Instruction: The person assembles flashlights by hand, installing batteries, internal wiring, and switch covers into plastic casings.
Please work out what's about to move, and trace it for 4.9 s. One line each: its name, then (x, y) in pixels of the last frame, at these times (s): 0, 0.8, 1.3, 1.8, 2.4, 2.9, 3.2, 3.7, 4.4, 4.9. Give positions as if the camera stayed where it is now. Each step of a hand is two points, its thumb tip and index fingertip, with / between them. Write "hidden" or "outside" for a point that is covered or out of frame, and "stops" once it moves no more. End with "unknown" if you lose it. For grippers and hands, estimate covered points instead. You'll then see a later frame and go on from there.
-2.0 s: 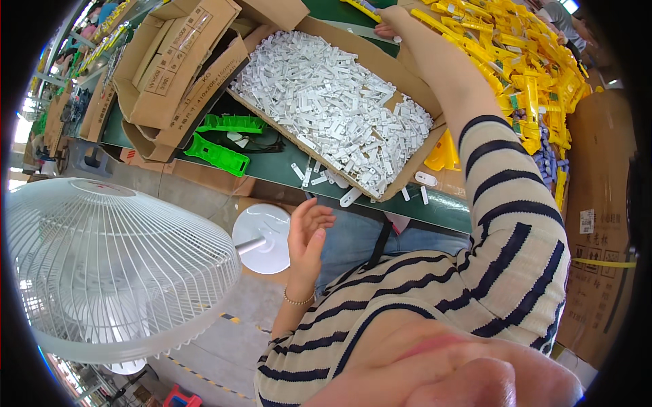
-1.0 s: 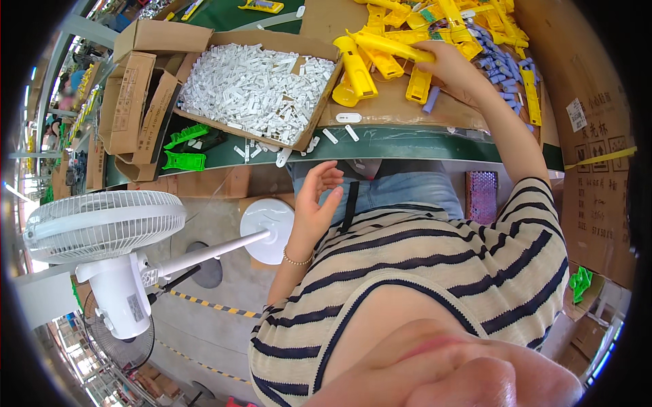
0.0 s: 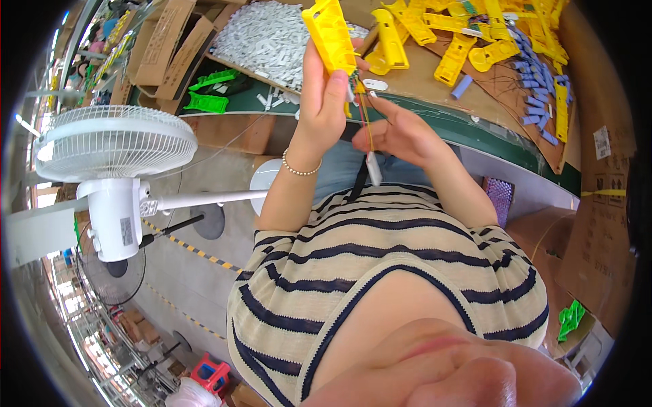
yellow flashlight casing: (332, 41) (375, 111) (381, 108) (387, 130) (392, 133) (376, 91) (368, 93) (380, 106) (376, 100) (355, 103)
purple battery with wires: (461, 86) (461, 86) (461, 86) (461, 86) (461, 86) (461, 86) (461, 86) (459, 85) (389, 108) (367, 110)
left hand: (342, 70)/(332, 28) (363, 131)/(371, 98) (374, 140)/(377, 103) (379, 128)/(363, 97) (389, 128)/(391, 107) (379, 118)/(369, 82) (375, 116)/(364, 82) (384, 126)/(382, 93) (389, 132)/(368, 84) (373, 131)/(350, 86)
right hand: (396, 113)/(358, 99) (412, 116)/(410, 139) (411, 104)/(396, 99) (396, 112)/(392, 84) (406, 114)/(396, 83) (393, 102)/(395, 95) (382, 135)/(387, 133) (459, 82)/(469, 86) (386, 110)/(391, 105) (366, 112)/(372, 106)

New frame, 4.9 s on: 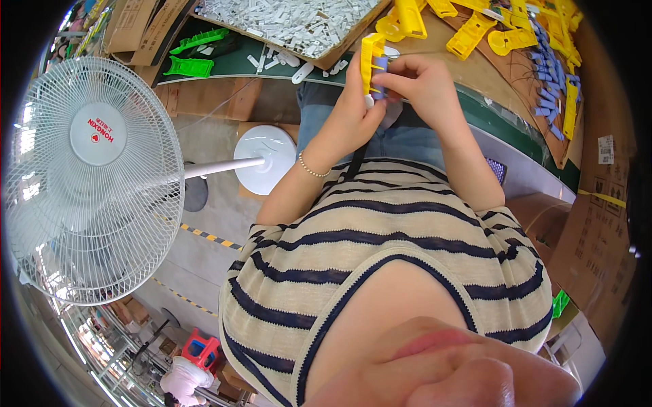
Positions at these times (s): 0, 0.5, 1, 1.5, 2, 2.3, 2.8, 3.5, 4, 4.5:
yellow flashlight casing: (372, 69) (298, 101) (286, 103) (293, 101) (330, 96) (347, 100) (337, 25) outside stops
purple battery with wires: (380, 77) (305, 97) (295, 99) (301, 96) (339, 90) (355, 93) (364, 15) outside stops
small white plastic cover: hidden hidden (322, 7) (328, 29) (337, 60) (358, 66) hidden hidden hidden hidden
left hand: (384, 102)/(362, 49) (324, 112)/(313, 85) (318, 112)/(302, 84) (322, 109)/(304, 82) (356, 106)/(340, 74) (368, 111)/(354, 73) (296, 96)/(305, 61) (283, 101)/(284, 79) (286, 88)/(284, 70) (366, 59)/outside
right hand: (379, 79)/(384, 74) (333, 19)/(330, 15) (321, 10)/(319, 3) outside (348, 59)/(349, 58) (362, 59)/(365, 52) outside outside outside unknown

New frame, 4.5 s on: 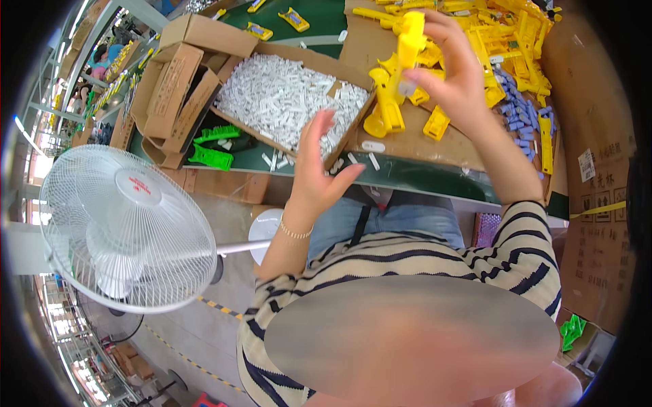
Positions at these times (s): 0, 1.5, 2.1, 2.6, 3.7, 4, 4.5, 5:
yellow flashlight casing: (407, 51) (379, 171) (384, 187) (393, 198) (367, 152) (376, 161) (392, 163) (398, 160)
purple battery with wires: hidden hidden hidden hidden hidden hidden (512, 160) (418, 168)
left hand: (353, 164)/(322, 114) (370, 195)/(378, 155) (383, 192)/(368, 157) (375, 179)/(378, 169) (372, 176)/(361, 148) (383, 179)/(375, 151) (394, 183)/(392, 159) (401, 189)/(393, 157)
right hand: (405, 68)/(415, 28) (413, 180)/(407, 198) (397, 172)/(393, 144) (405, 179)/(393, 153) (380, 192)/(386, 190) (449, 160)/(453, 151) (511, 164)/(509, 152) (419, 166)/(424, 154)

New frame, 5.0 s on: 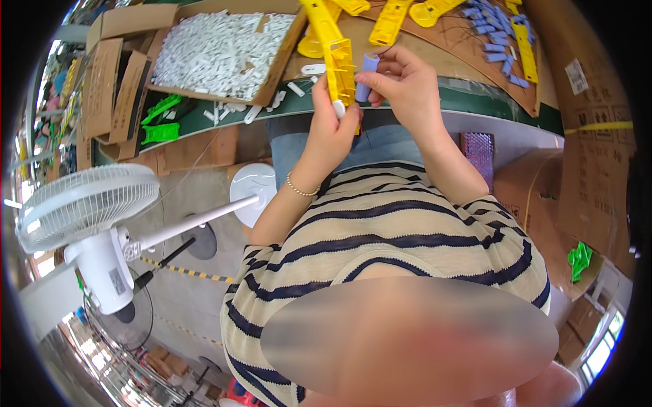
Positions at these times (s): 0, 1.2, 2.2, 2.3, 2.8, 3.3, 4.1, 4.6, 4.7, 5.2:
yellow flashlight casing: (342, 76) (286, 103) (231, 144) (236, 136) (259, 131) (274, 130) (292, 131) (307, 120) (312, 116) outside
purple battery with wires: (366, 78) (288, 104) (226, 137) (232, 131) (258, 127) (274, 127) (290, 125) (306, 108) (314, 99) outside
small white plastic cover: hidden hidden (253, 59) (260, 88) (284, 78) (290, 94) (301, 94) (314, 80) hidden hidden
left hand: (353, 108)/(336, 75) (319, 121)/(302, 93) (261, 131)/(259, 124) (268, 126)/(264, 119) (289, 123)/(281, 115) (300, 124)/(290, 117) (317, 126)/(309, 117) (326, 115)/(322, 106) (330, 111)/(328, 101) outside
right hand: (365, 76)/(370, 63) (305, 109)/(311, 86) (256, 65)/(247, 58) (266, 83)/(255, 78) (295, 81)/(291, 79) (302, 89)/(302, 84) (308, 91)/(311, 91) (318, 75)/(325, 66) (325, 70)/(332, 61) (400, 4)/outside

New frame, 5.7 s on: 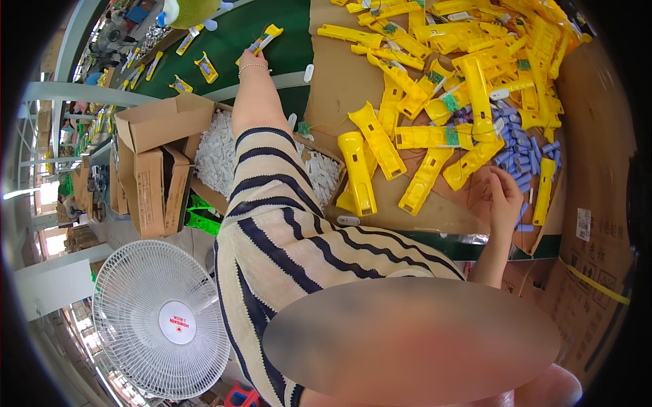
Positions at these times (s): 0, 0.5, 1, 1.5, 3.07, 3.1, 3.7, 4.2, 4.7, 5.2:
yellow flashlight casing: (260, 44) (230, 62) stops
yellow flashlight casing: (349, 36) (354, 38) (344, 38) (374, 124) (361, 165) (362, 165) (389, 180) (386, 201) (389, 207) (375, 168)
purple battery with wires: (256, 45) (243, 56) stops
left hand: (264, 51)/(252, 51) (338, 34)/(336, 25) (342, 48)/(343, 34) (350, 132)/(302, 32) (359, 200)/(364, 170) (360, 204)/(366, 173) (378, 230)/(381, 195) (368, 211)/(361, 183) (374, 218)/(383, 209) (387, 224)/(376, 183)
right hand: (492, 176)/(491, 167) (490, 172)/(488, 164) (484, 163)/(489, 149) (377, 198)/(370, 172) (382, 208)/(375, 198) (382, 212)/(376, 206) (394, 204)/(394, 194) (392, 208)/(395, 170) (401, 210)/(395, 175) (393, 196)/(400, 172)

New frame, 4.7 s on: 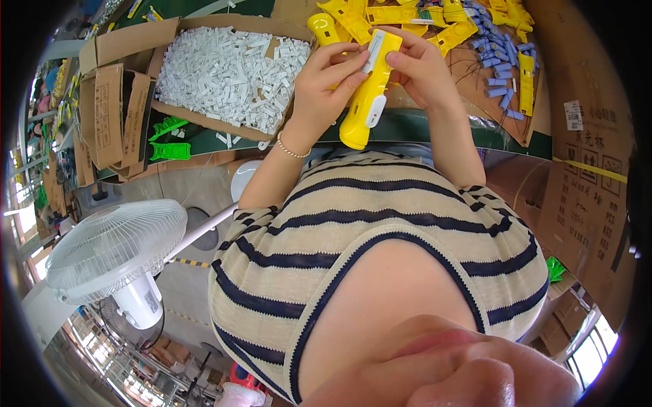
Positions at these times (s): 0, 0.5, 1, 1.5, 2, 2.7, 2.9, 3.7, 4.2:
yellow flashlight casing: (370, 89) (360, 49) (355, 49) (360, 56) (359, 60) (356, 49) (349, 49) (262, 125) (241, 132)
purple battery with wires: hidden hidden hidden (487, 64) (493, 46) (372, 56) (364, 55) (259, 120) (237, 127)
left hand: (357, 74)/(367, 57) (373, 81)/(354, 43) (365, 68)/(351, 38) (362, 66)/(363, 48) (363, 70)/(364, 51) (371, 81)/(355, 39) (364, 78)/(347, 38) (225, 139)/(262, 108) (237, 134)/(239, 118)
right hand: (387, 55)/(373, 32) (375, 50)/(379, 33) (368, 77)/(370, 76) (485, 63)/(485, 52) (491, 44)/(492, 39) (369, 56)/(372, 49) (361, 52)/(366, 47) (270, 44)/(271, 37) (290, 40)/(284, 41)

